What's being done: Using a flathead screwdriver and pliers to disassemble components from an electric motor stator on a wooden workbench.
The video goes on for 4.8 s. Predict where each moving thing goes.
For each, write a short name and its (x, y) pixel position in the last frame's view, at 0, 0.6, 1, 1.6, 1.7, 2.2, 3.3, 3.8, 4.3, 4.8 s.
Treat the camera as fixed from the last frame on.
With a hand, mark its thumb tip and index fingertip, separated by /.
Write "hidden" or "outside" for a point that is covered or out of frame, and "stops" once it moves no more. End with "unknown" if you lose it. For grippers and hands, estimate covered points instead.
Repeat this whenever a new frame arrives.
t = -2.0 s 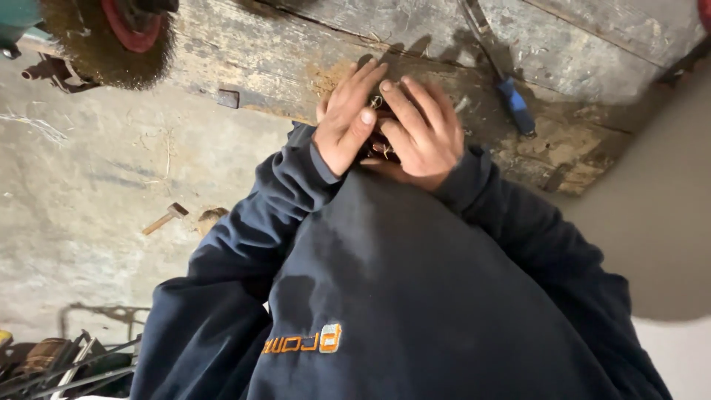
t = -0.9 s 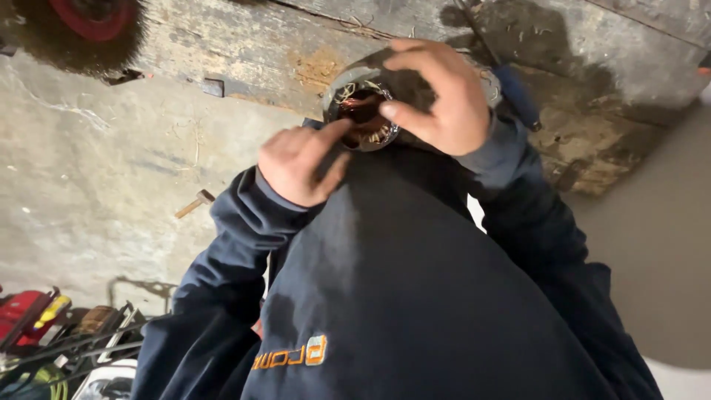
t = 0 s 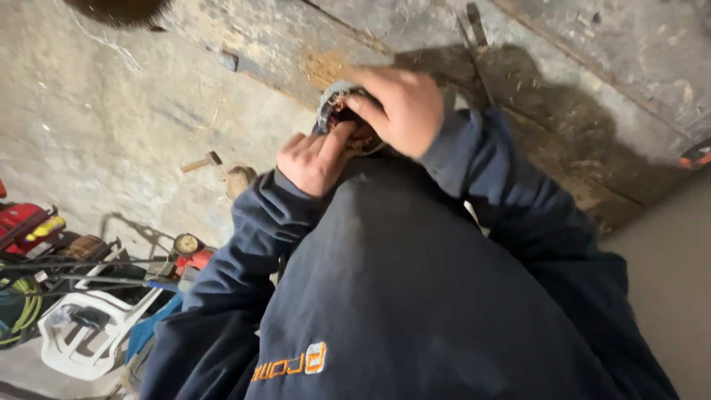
motor stator with copper windings: (353, 118) (345, 121) (338, 125) (331, 127) (333, 121) (341, 98) (343, 97) (342, 103) (342, 104) (326, 109)
left hand: (352, 149)/(348, 124) (325, 149)/(312, 108) (305, 158)/(304, 124) (299, 155)/(298, 129) (302, 154)/(301, 126) (341, 161)/(322, 93) (331, 140)/(316, 94) (335, 143)/(324, 100) (334, 144)/(326, 102) (309, 160)/(319, 126)
right hand: (349, 104)/(349, 83) (337, 161)/(347, 120) (351, 153)/(348, 124) (341, 154)/(344, 123) (346, 151)/(352, 125) (353, 130)/(362, 105) (343, 130)/(339, 84) (345, 127)/(337, 82) (341, 125)/(340, 91) (324, 134)/(335, 104)

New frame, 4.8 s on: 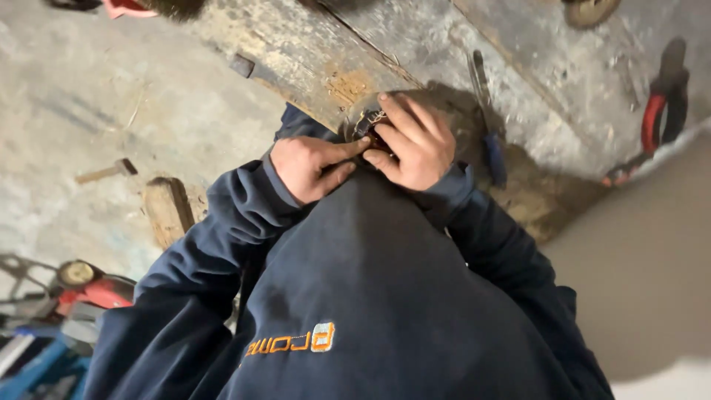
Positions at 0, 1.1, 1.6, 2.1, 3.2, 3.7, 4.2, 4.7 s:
motor stator with copper windings: (375, 129) (320, 104) (326, 108) (323, 107) (321, 119) (325, 121) (326, 126) (327, 109)
left hand: (349, 171)/(367, 142) (230, 159)/(253, 144) (225, 152)/(247, 135) (241, 158)/(262, 138) (281, 165)/(294, 144) (289, 156)/(300, 136) (301, 133)/(309, 115) (312, 143)/(314, 92)
right hand: (365, 150)/(381, 126) (322, 115)/(329, 116) (337, 133)/(334, 108) (320, 143)/(327, 108) (315, 136)/(326, 116) (317, 133)/(328, 122) (340, 137)/(345, 125) (345, 126)/(349, 110)

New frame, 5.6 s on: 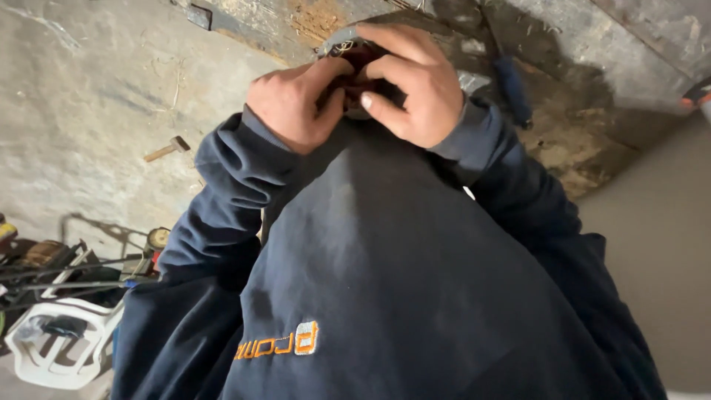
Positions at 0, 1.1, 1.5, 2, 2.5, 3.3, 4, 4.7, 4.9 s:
motor stator with copper windings: (355, 71) (340, 90) (338, 78) (341, 80) (333, 84) (319, 87) (303, 40) stops
blue-handled flathead screwdriver: (498, 51) (498, 51) (498, 51) (498, 51) (474, 48) (384, 172) (317, 138) stops
left hand: (339, 90)/(346, 57) (337, 100)/(329, 87) (329, 93)/(326, 78) (330, 86)/(331, 78) (337, 96)/(328, 86) (309, 134)/(318, 29) (302, 79)/outside (298, 76)/outside (299, 83)/outside
right hand: (368, 91)/(374, 68) (350, 105)/(359, 83) (348, 90)/(358, 78) (358, 93)/(369, 78) (468, 80)/(495, 59) (413, 205)/(419, 184) (330, 173)/(335, 168) (323, 159)/(330, 156) (320, 161)/(327, 159)

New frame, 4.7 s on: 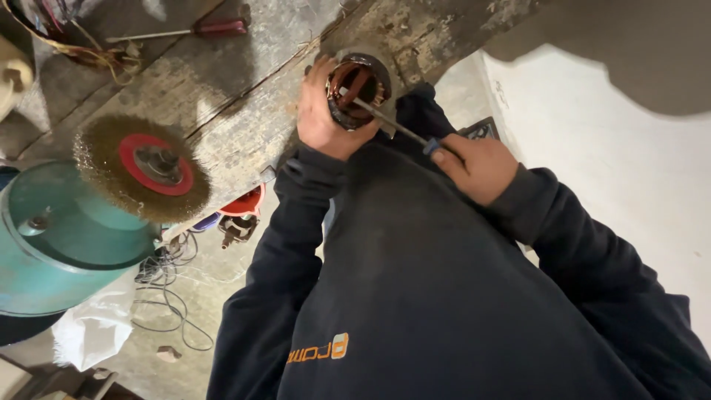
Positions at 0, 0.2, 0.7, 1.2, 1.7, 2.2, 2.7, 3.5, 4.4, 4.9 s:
motor stator with copper windings: (358, 90) (360, 92) (376, 98) (380, 95) (395, 114) (404, 138) (403, 146) (405, 138) (412, 125) (413, 122)
blue-handled flathead screwdriver: (413, 136) (415, 139) (421, 142) (421, 139) (440, 153) (447, 171) (434, 178) (445, 168) (437, 151) (446, 150)
left hand: (374, 116)/(334, 60) (378, 120)/(333, 60) (389, 130)/(345, 58) (395, 131)/(356, 63) (385, 115)/(365, 73) (413, 90)/(411, 84) (398, 87)/(401, 80) (407, 63)/(390, 78) (438, 74)/(418, 72) (448, 89)/(415, 87)
right hand: (435, 157)/(440, 152) (434, 160)/(439, 156) (434, 160)/(438, 152) (433, 157)/(438, 153) (449, 168)/(457, 166) (454, 189)/(463, 180) (442, 187)/(452, 175) (444, 182)/(454, 171) (437, 165)/(443, 157) (443, 166)/(450, 155)

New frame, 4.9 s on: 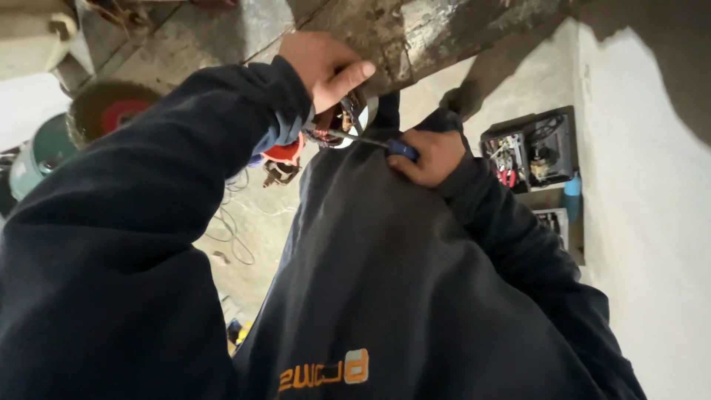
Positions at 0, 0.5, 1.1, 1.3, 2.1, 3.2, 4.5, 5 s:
motor stator with copper windings: (347, 111) (408, 127) (435, 71) (442, 67) (384, 54) (385, 77) (377, 87) (367, 96)
blue-handled flathead screwdriver: (375, 142) (429, 161) (487, 91) (488, 92) (482, 93) (471, 38) (316, 1) (316, 1)
left hand: (374, 75)/(356, 75) (422, 108)/(427, 104) (461, 27)/(448, 29) (461, 28)/(456, 29) (396, 40)/(372, 15) (404, 112)/(350, 54) (403, 117)/(338, 64) (387, 111)/(330, 71)
right hand: (391, 161)/(405, 150) (440, 175)/(457, 164) (474, 122)/(488, 114) (477, 122)/(493, 112) (493, 111)/(507, 105) (499, 70)/(514, 51) (395, 105)/(355, 53) (392, 102)/(346, 66)

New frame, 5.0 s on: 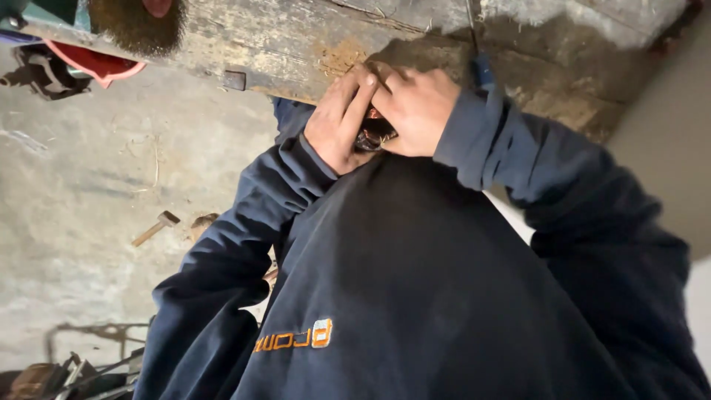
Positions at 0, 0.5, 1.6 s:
motor stator with copper windings: (375, 120) (372, 122) (375, 92)
blue-handled flathead screwdriver: (475, 47) (475, 47) (522, 163)
left hand: (379, 145)/(372, 77) (377, 149)/(372, 79) (381, 131)/(369, 20)
right hand: (386, 138)/(370, 71) (375, 141)/(367, 83) (563, 190)/(584, 157)

